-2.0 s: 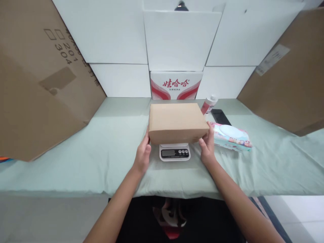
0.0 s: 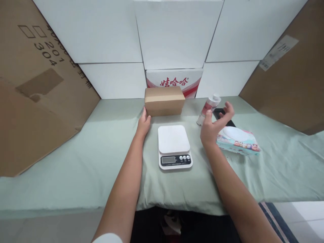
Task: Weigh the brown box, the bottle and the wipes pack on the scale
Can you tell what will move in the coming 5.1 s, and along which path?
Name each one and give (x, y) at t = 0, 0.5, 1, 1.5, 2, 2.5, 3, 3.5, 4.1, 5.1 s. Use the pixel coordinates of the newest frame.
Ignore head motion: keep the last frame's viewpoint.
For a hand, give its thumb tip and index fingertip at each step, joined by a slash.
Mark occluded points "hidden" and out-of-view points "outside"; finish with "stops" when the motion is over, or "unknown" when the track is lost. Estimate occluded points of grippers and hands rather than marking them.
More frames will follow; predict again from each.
white bottle with pink label: (209, 108) (206, 109) (178, 121) (175, 123) (183, 117) (203, 110) (204, 107) stops
colorful wet wipes pack: (237, 140) (237, 140) (237, 140) (237, 140) (237, 140) (237, 140) (237, 140) (237, 140) (232, 139) (173, 133)
left hand: (151, 116)/(146, 106) (148, 117)/(148, 113) (150, 117)/(148, 112) (147, 116)/(145, 111) (147, 115)/(145, 112) (146, 114)/(145, 112) (146, 114)/(145, 112) (144, 111)/(144, 111) (216, 146)/(212, 121) (169, 145)/(162, 121)
right hand: (206, 112)/(221, 102) (196, 117)/(203, 112) (172, 135)/(173, 125) (178, 131)/(178, 114) (174, 129)/(179, 123) (194, 115)/(200, 112) (195, 116)/(204, 109) (196, 119)/(206, 109) (255, 138)/(252, 133) (189, 127)/(185, 120)

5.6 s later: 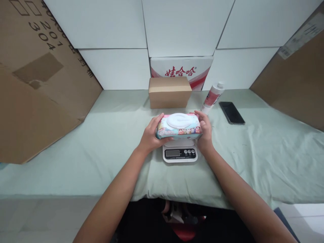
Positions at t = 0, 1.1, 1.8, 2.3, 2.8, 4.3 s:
white bottle with pink label: (213, 97) (213, 97) (213, 97) (213, 97) (213, 97) (183, 117)
colorful wet wipes pack: (179, 126) (178, 126) (179, 126) (239, 137) (248, 134) (251, 134)
left hand: (174, 139)/(166, 113) (171, 142)/(158, 110) (174, 142)/(161, 111) (231, 152)/(227, 121) (227, 138)/(232, 117) (154, 112)/(151, 116)
right hand: (200, 121)/(194, 113) (201, 122)/(195, 112) (188, 136)/(191, 113) (245, 145)/(254, 122) (266, 144)/(291, 128) (178, 133)/(179, 119)

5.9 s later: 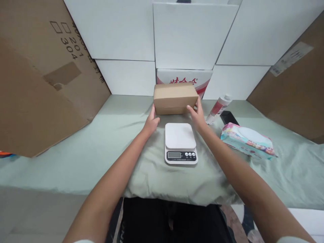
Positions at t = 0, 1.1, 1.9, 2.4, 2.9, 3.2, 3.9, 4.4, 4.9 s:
small brown cardboard box: (175, 99) (186, 123) (184, 124) (185, 123) (184, 124) (187, 126) (177, 101) stops
left hand: (159, 121)/(156, 101) (156, 158)/(152, 137) (158, 158)/(154, 139) (159, 157)/(154, 135) (160, 156)/(155, 132) (162, 158)/(156, 134) (159, 115)/(156, 109) (162, 115)/(158, 108) (161, 116)/(159, 107)
right hand: (187, 105)/(196, 93) (205, 144)/(212, 129) (200, 144)/(204, 135) (199, 144)/(204, 134) (199, 144)/(203, 131) (202, 145)/(207, 131) (191, 114)/(191, 106) (189, 114)/(191, 105) (211, 118)/(227, 110)

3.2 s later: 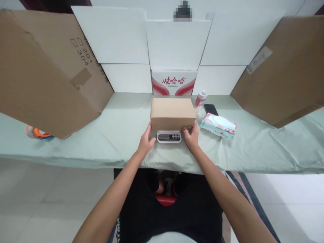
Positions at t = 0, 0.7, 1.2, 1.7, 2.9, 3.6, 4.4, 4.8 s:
small brown cardboard box: (173, 114) (168, 96) stops
white bottle with pink label: (200, 101) (200, 101) (200, 101) (200, 102) (171, 112) (171, 111) (191, 99) (198, 101)
left hand: (155, 138)/(151, 121) (154, 108)/(152, 103) (157, 108)/(153, 102) (156, 109)/(154, 102) (154, 107)/(152, 102) stops
right hand: (184, 128)/(189, 118) (179, 106)/(180, 100) (177, 106)/(181, 100) (194, 109)/(205, 102) (167, 124)/(168, 119) (175, 112)/(175, 110) (184, 106)/(188, 105) (191, 106)/(196, 104)

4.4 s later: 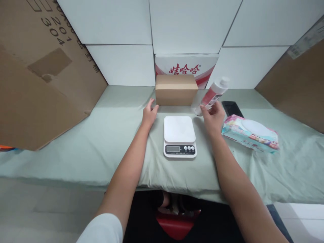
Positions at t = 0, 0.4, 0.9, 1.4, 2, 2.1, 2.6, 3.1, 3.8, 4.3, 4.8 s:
white bottle with pink label: (212, 96) (218, 98) stops
colorful wet wipes pack: (251, 134) (251, 134) (251, 134) (251, 134) (251, 134) (251, 134) (247, 134) (251, 134) (183, 122) stops
left hand: (157, 105)/(155, 99) (157, 106)/(156, 99) (157, 105)/(155, 98) (157, 105)/(155, 98) (158, 105)/(155, 98) (158, 105)/(155, 98) (159, 106)/(156, 99) (237, 144)/(241, 113) (176, 137)/(169, 108) stops
right hand: (201, 106)/(205, 104) (209, 106)/(214, 101) (208, 106)/(224, 99) (209, 105)/(223, 94) (221, 105)/(228, 99) (242, 115)/(247, 107) (251, 142)/(269, 125) (250, 144)/(266, 128) (189, 137)/(196, 110) (193, 135)/(198, 110) (193, 134)/(197, 109)

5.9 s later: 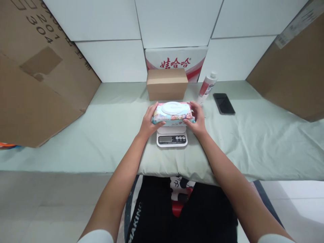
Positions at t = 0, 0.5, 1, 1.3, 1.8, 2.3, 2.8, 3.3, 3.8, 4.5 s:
colorful wet wipes pack: (173, 113) (173, 114) (174, 114) (174, 114) (174, 113) (173, 114) (173, 114) (185, 116) (245, 128) (240, 128)
left hand: (166, 124)/(159, 102) (166, 125)/(159, 103) (165, 125)/(159, 103) (166, 124)/(159, 103) (166, 125)/(159, 103) (165, 125)/(158, 103) (164, 126)/(157, 103) (177, 129)/(168, 99) (232, 132)/(237, 110) (149, 105)/(148, 102)
right hand: (182, 122)/(189, 103) (182, 121)/(188, 103) (183, 122)/(189, 103) (183, 121)/(188, 104) (183, 121)/(188, 104) (184, 120)/(189, 104) (182, 122)/(186, 103) (198, 128)/(202, 107) (248, 137)/(262, 122) (196, 100)/(206, 95)

